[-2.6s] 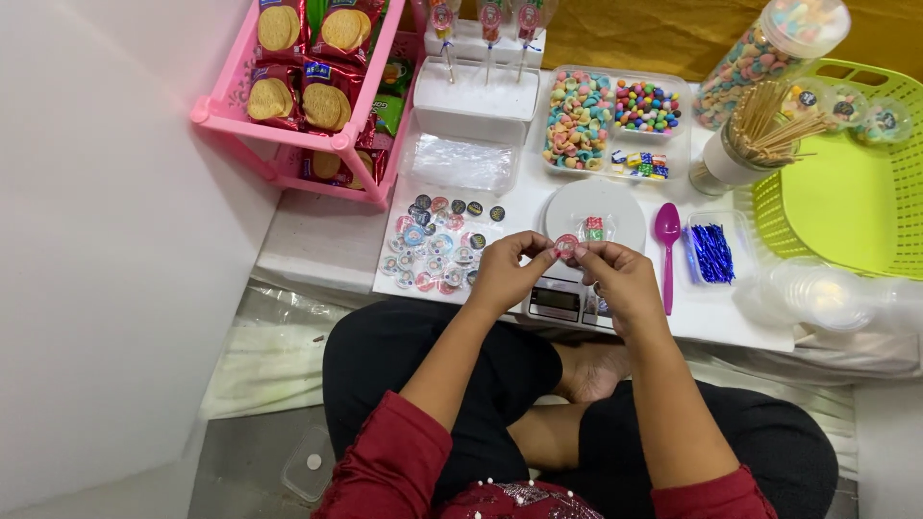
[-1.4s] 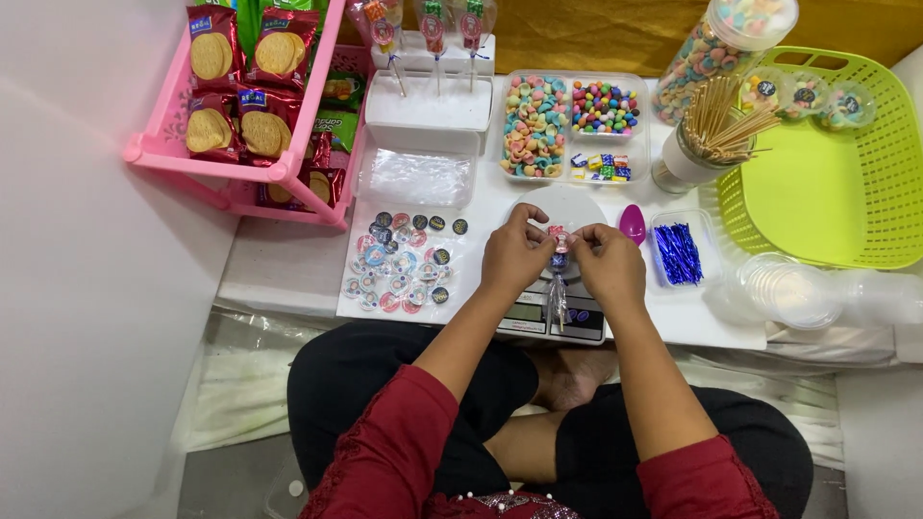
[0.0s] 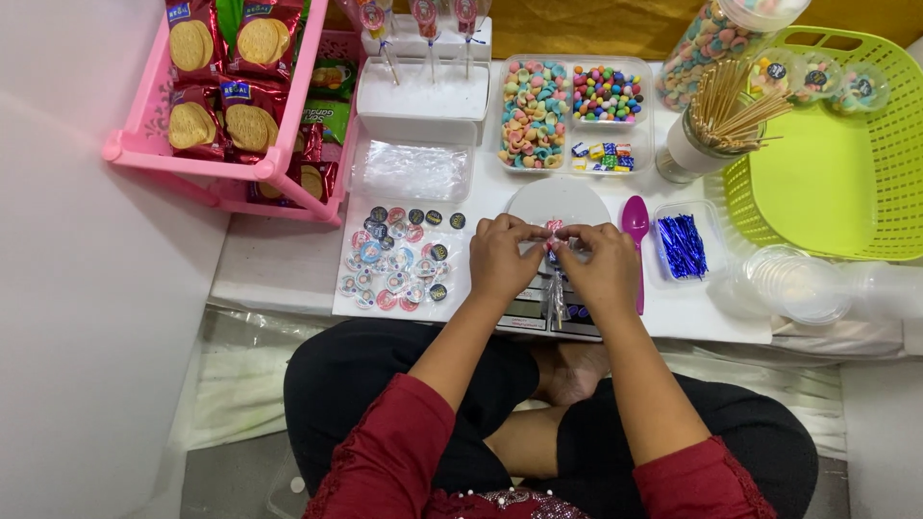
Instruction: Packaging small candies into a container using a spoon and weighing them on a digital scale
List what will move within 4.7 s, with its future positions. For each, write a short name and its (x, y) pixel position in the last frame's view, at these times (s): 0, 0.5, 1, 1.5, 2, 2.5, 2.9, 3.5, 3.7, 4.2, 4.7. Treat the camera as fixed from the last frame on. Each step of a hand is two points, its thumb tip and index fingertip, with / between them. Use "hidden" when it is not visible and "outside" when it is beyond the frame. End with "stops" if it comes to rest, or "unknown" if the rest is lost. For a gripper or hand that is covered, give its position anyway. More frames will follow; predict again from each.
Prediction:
wrapped candy skewer with blue tie: (554, 255) (555, 255) (556, 260) (549, 298) (545, 311) (543, 316) (548, 309) (560, 296) (564, 289) (544, 250) (383, 48)
round pink sticker: (554, 241) (555, 242) (561, 247) (552, 290) (549, 304) (545, 308) (550, 302) (564, 287) (568, 281) (548, 240) (379, 39)
left hand: (542, 247)/(543, 235) (544, 247)/(531, 230) (550, 244)/(528, 212) (555, 300)/(513, 231) (551, 310)/(510, 241) (547, 299)/(524, 252) (555, 306)/(531, 254) (558, 326)/(551, 294) (556, 342)/(549, 307) (530, 295)/(531, 288) (412, 102)/(414, 87)
right hand: (557, 248)/(561, 236) (560, 244)/(573, 242) (554, 249)/(564, 228) (552, 284)/(561, 268) (547, 296)/(555, 273) (548, 299)/(556, 282) (566, 282)/(571, 273) (582, 266)/(587, 260) (586, 262)/(591, 257) (567, 256)/(585, 213) (586, 241)/(588, 219)

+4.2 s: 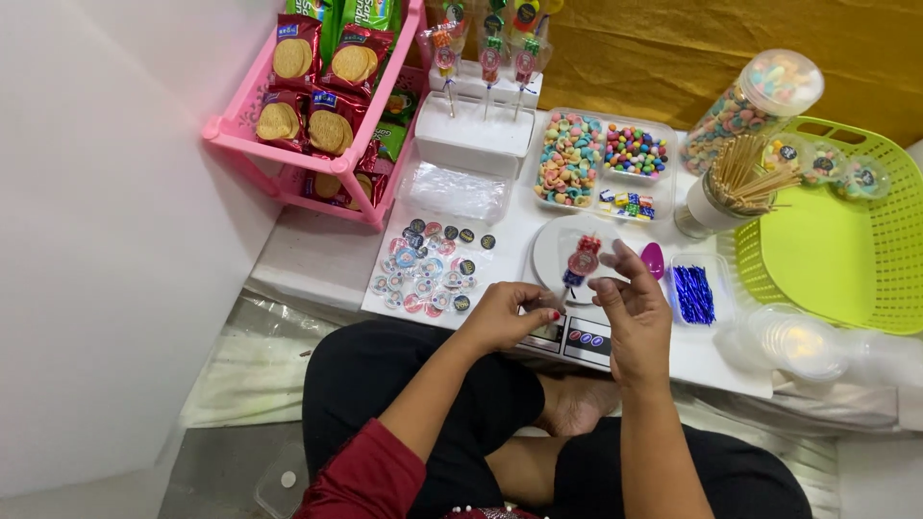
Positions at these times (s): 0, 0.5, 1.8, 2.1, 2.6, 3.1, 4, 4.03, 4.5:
wrapped candy skewer with blue tie: (577, 272) (457, 85) (460, 72) (462, 71) (465, 73) (469, 73) stops
round pink sticker: (583, 262) (455, 78) (460, 62) (462, 61) (465, 64) (469, 64) stops
left hand: (557, 314)/(558, 308) (472, 133)/(476, 120) (457, 110)/(457, 91) (456, 111)/(461, 97) (457, 113)/(460, 99) (461, 116)/(463, 104) (512, 183)/(511, 165) (520, 196)/(519, 178) (528, 253)/(536, 245)
right hand: (599, 278)/(618, 244) (613, 273)/(616, 253) (610, 272)/(608, 264) (611, 273)/(610, 265) (613, 273)/(610, 266) (614, 271)/(611, 264) (605, 275)/(601, 269) (604, 276)/(601, 269) (601, 284)/(597, 276)

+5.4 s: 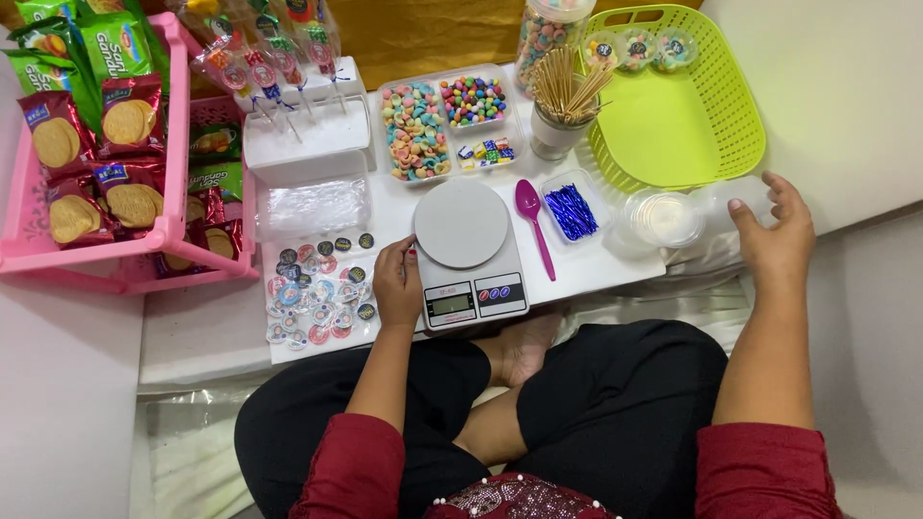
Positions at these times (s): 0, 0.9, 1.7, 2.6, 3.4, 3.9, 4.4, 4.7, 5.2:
clear plastic cup with hinged lid: (750, 199) (755, 158) (472, 246) (467, 221) stops
purple plastic spoon: (537, 225) (537, 225) (537, 225) (537, 225) (537, 225) (537, 225) (536, 219) (528, 214) (521, 170)
left hand: (408, 251)/(414, 236) (414, 253)/(409, 233) (434, 271)/(437, 253) (435, 257)/(386, 222) (434, 252)/(383, 217) stops
right hand: (734, 206)/(765, 176) (746, 165)/(794, 142) (482, 222)/(484, 225) (483, 196)/(478, 182) (492, 198)/(488, 206) (501, 193)/(489, 188) (543, 255)/(555, 257) (549, 231)/(555, 230) (554, 158)/(549, 157)

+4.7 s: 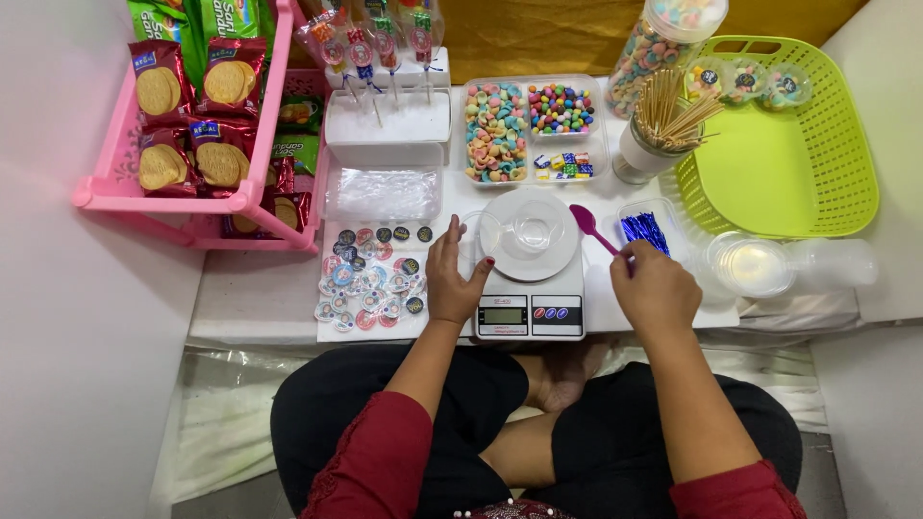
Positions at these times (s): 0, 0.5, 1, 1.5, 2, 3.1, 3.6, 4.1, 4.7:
purple plastic spoon: (600, 238) (603, 191) (562, 151) (538, 151) (551, 156) (569, 182) (545, 135) (546, 143) (554, 139)
small pale yellow candy: hidden hidden hidden hidden (505, 148) (513, 244) stops
right hand: (622, 261)/(627, 261) (647, 186)/(641, 183) (595, 153)/(589, 147) (573, 155)/(567, 150) (591, 162)/(588, 156) (612, 180)/(605, 176) (579, 139)/(573, 133) (585, 144)/(581, 140) (593, 139)/(590, 133)

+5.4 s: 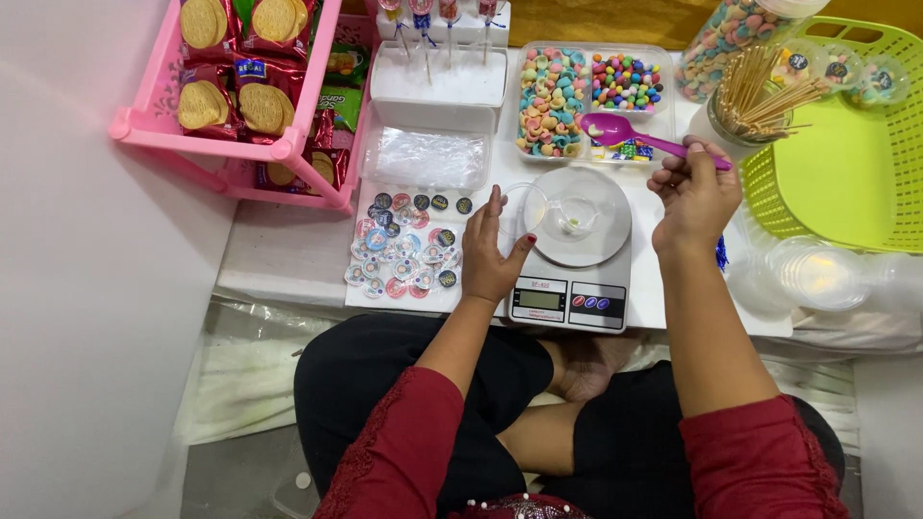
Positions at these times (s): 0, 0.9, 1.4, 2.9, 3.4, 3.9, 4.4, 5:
purple plastic spoon: (646, 140) (647, 160) (625, 150) (617, 129) (615, 138) (610, 133) (613, 143) (621, 142)
small pale yellow candy: (594, 131) (574, 204) stops
right hand: (694, 147)/(691, 142) (686, 159)/(677, 155) (658, 145)/(649, 143) (649, 130)/(641, 125) (647, 139)/(639, 136) (639, 140)/(631, 135) (638, 147)/(630, 144) (654, 145)/(646, 141)

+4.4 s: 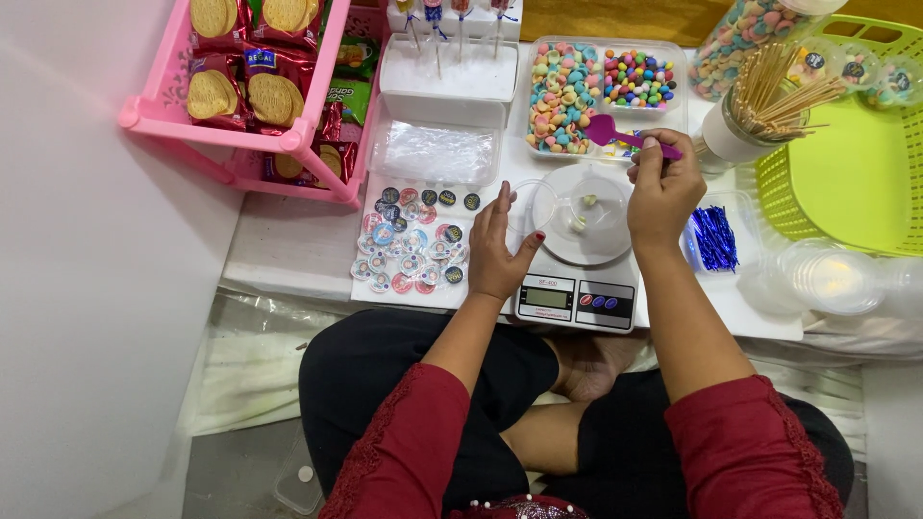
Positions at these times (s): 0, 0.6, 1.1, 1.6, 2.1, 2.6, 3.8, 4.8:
right hand: (654, 142)/(645, 139) (670, 141)/(662, 137) (670, 147)/(668, 142) (671, 151)/(666, 144) (663, 149)/(660, 145) (655, 143)/(645, 139) (659, 146)/(651, 142) (653, 126)/(646, 123)

